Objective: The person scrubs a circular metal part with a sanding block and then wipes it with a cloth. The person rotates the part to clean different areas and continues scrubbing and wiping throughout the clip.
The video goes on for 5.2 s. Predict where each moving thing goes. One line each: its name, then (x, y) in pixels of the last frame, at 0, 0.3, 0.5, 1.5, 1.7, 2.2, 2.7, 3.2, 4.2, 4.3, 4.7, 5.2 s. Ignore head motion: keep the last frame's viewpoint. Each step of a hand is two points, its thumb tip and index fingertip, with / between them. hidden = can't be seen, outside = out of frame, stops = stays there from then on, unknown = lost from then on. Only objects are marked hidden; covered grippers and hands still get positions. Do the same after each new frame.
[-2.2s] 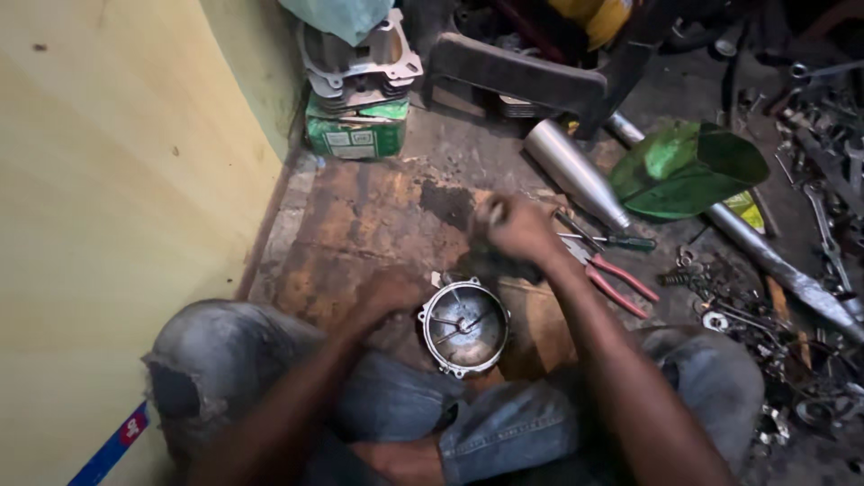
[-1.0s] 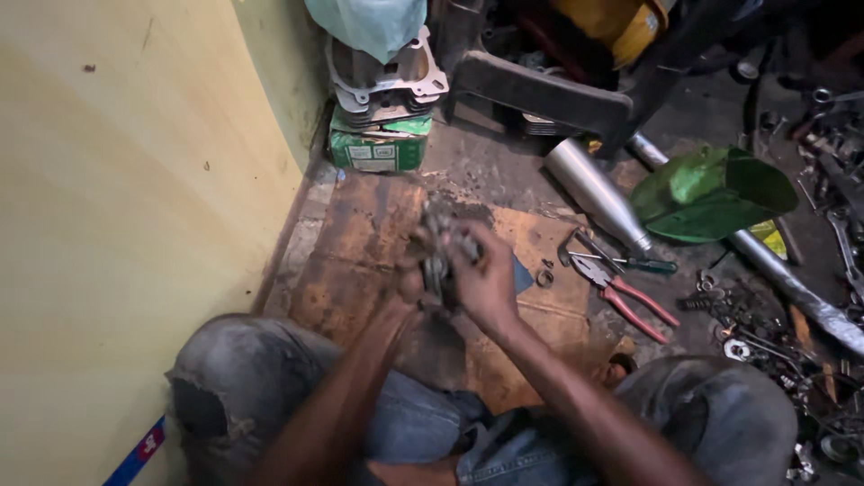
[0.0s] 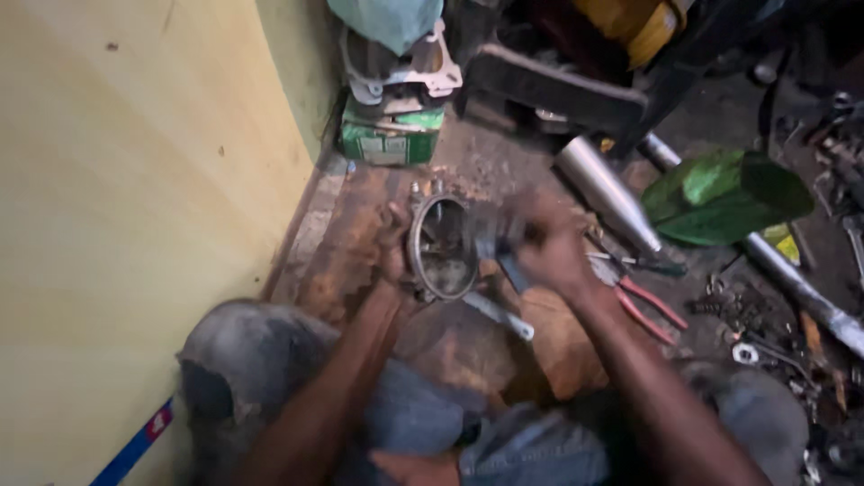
dirty gray cloth: (493, 229) (461, 283) (488, 234) (450, 310) (457, 271) (424, 294) (433, 288) (448, 264) (426, 290) (437, 273) (432, 297) (499, 196)
right hand: (507, 231)/(500, 221) (476, 295)/(462, 280) (508, 259)/(486, 241) (442, 309)/(424, 287) (476, 297)/(447, 268) (435, 312)/(411, 270) (442, 306)/(429, 272) (461, 302)/(431, 265) (451, 293)/(424, 249) (457, 297)/(423, 272) (448, 304)/(418, 274) (471, 283)/(445, 266)

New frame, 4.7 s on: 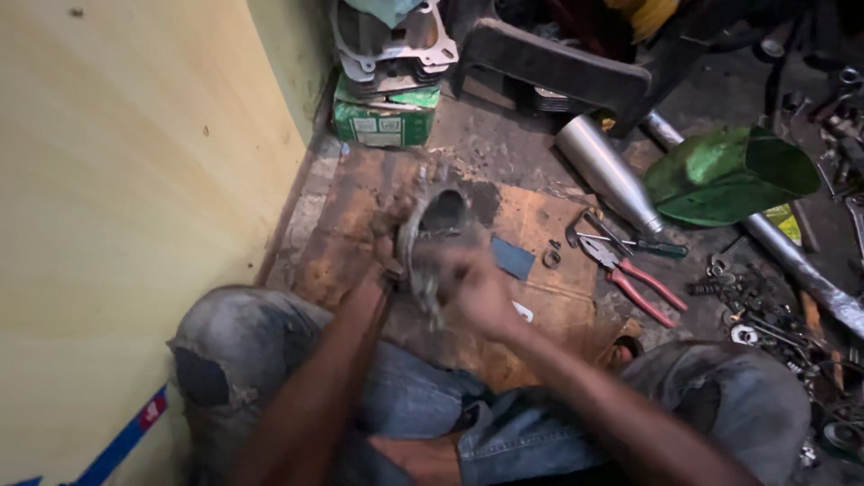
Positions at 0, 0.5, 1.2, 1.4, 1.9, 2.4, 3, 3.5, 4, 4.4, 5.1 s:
dirty gray cloth: (431, 286) (497, 181) (410, 271) (446, 251) (452, 250) (461, 226) (459, 224) (464, 230) (512, 269) (448, 256) (447, 241)
right hand: (446, 293)/(416, 263) (469, 271)/(442, 254) (425, 284)/(406, 235) (470, 287)/(442, 247) (467, 294)/(448, 251) (472, 276)/(441, 217) (480, 272)/(447, 217) (467, 286)/(449, 224) (525, 240)/(501, 231) (482, 269)/(464, 241) (478, 258)/(467, 225)

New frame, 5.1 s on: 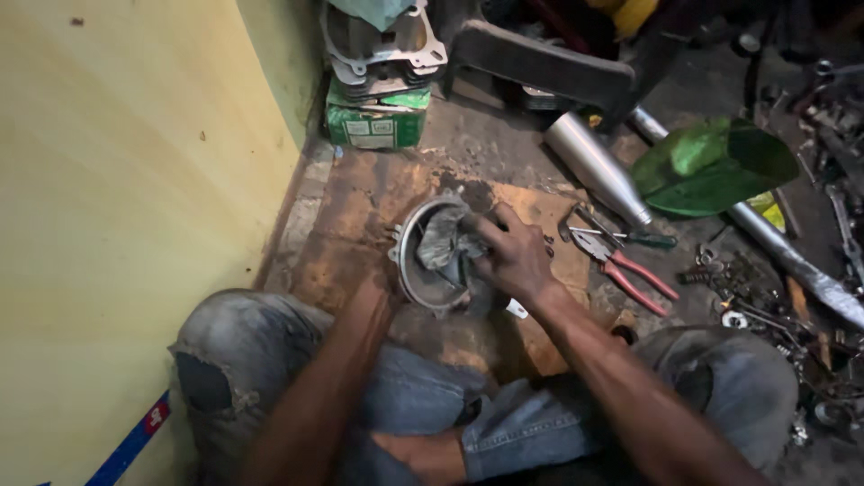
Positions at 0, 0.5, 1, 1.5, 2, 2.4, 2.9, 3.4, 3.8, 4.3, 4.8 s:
dirty gray cloth: (450, 240) (464, 249) (457, 230) (454, 224) (451, 219) (460, 227) (464, 205) (472, 236) (463, 222) (455, 231) (445, 243)
right hand: (479, 256)/(469, 224) (471, 296)/(477, 296) (468, 283)/(455, 235) (456, 280)/(449, 235) (490, 261)/(478, 218) (467, 276)/(451, 255) (494, 263)/(472, 230) (462, 272)/(461, 259) (467, 282)/(430, 255) (474, 236)/(459, 220) (483, 297)/(461, 269)

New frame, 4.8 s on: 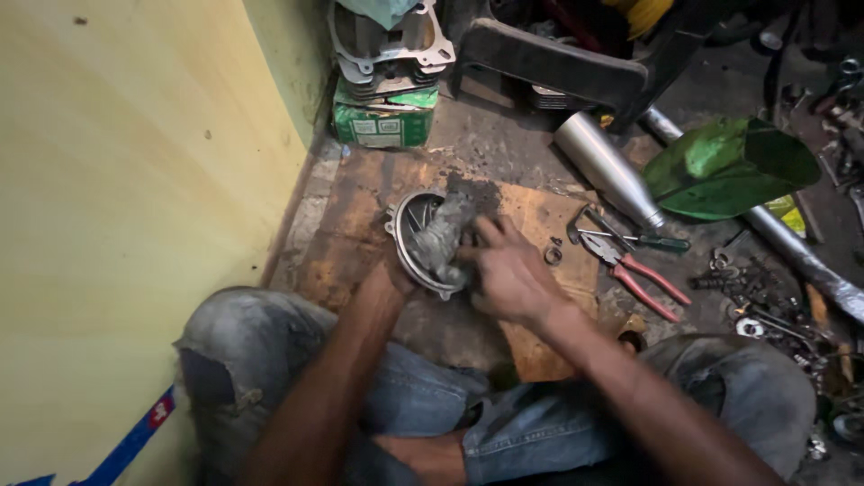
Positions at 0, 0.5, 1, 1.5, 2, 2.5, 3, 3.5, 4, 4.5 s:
round metal engine cover: (431, 242) (449, 259) (444, 261) (436, 244) (452, 263) (469, 268) (461, 256) (444, 229) (457, 237) (443, 238)
dirty gray cloth: (444, 239) (446, 257) (439, 253) (442, 246) (469, 236) (480, 242) (533, 199) (452, 237) (489, 202) (450, 234)
left hand: (422, 201)/(459, 211) (438, 219)/(473, 234) (438, 214)/(473, 227) (433, 218)/(467, 231) (453, 219)/(486, 235) (470, 236)/(500, 254) (463, 210)/(495, 222) (431, 204)/(462, 208) (442, 211)/(462, 201) (434, 202)/(456, 197)
right hand: (482, 293)/(461, 266) (448, 259)/(442, 230) (454, 252)/(453, 237) (456, 272)/(458, 212) (472, 236)/(465, 197) (470, 230)/(481, 192) (555, 189)/(550, 173) (463, 245)/(468, 205) (498, 199)/(486, 198) (467, 252)/(456, 216)

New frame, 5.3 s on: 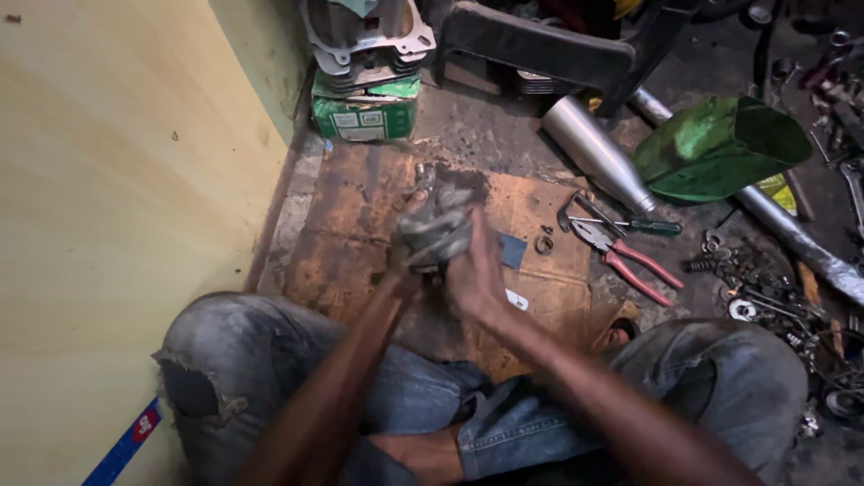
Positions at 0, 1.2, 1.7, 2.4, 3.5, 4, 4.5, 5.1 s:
round metal engine cover: (431, 227) (423, 241) (443, 261) (418, 232) (396, 219) (417, 237) (426, 228) (382, 212)
dirty gray cloth: (436, 229) (482, 217) (431, 234) (504, 252) (448, 238) (470, 241) (455, 278) (430, 338)
left hand: (416, 202)/(438, 197) (424, 201)/(452, 200) (422, 203)/(450, 206) (406, 190)/(437, 190) (392, 185)/(425, 185) (396, 199)/(430, 201) (382, 207)/(418, 207) (360, 160)/(385, 164)
right hand: (462, 242)/(456, 206) (511, 190)/(499, 172) (467, 230)/(457, 209) (542, 180)/(535, 185) (476, 265)/(468, 209) (501, 213)/(486, 201) (474, 268)/(454, 254) (464, 301)/(444, 262)

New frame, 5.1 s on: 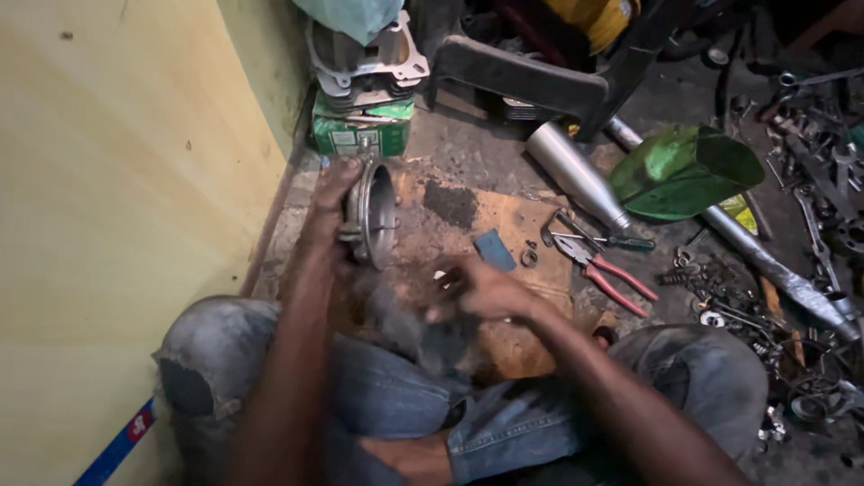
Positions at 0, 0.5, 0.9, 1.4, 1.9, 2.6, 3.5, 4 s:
round metal engine cover: (374, 213) (411, 235) (432, 219) (405, 202) (396, 216) (402, 228) (418, 239) (410, 231)
small blue sandpaper piece: (494, 251) (490, 239) (491, 222) (483, 194) (410, 240) (408, 233) (444, 209) (441, 218)
left hand: (354, 163)/(377, 168) (417, 200)/(416, 192) (385, 172)/(402, 188) (346, 191)/(408, 171) (339, 197)/(389, 171) (370, 191)/(421, 190) (374, 198)/(418, 188) (369, 189)/(409, 180)
right hand: (451, 302)/(431, 264) (490, 238)/(504, 234) (496, 197)/(486, 200) (495, 177)/(499, 183) (417, 255)/(400, 235) (450, 248)/(420, 226) (453, 239)/(436, 218) (459, 248)/(430, 217)

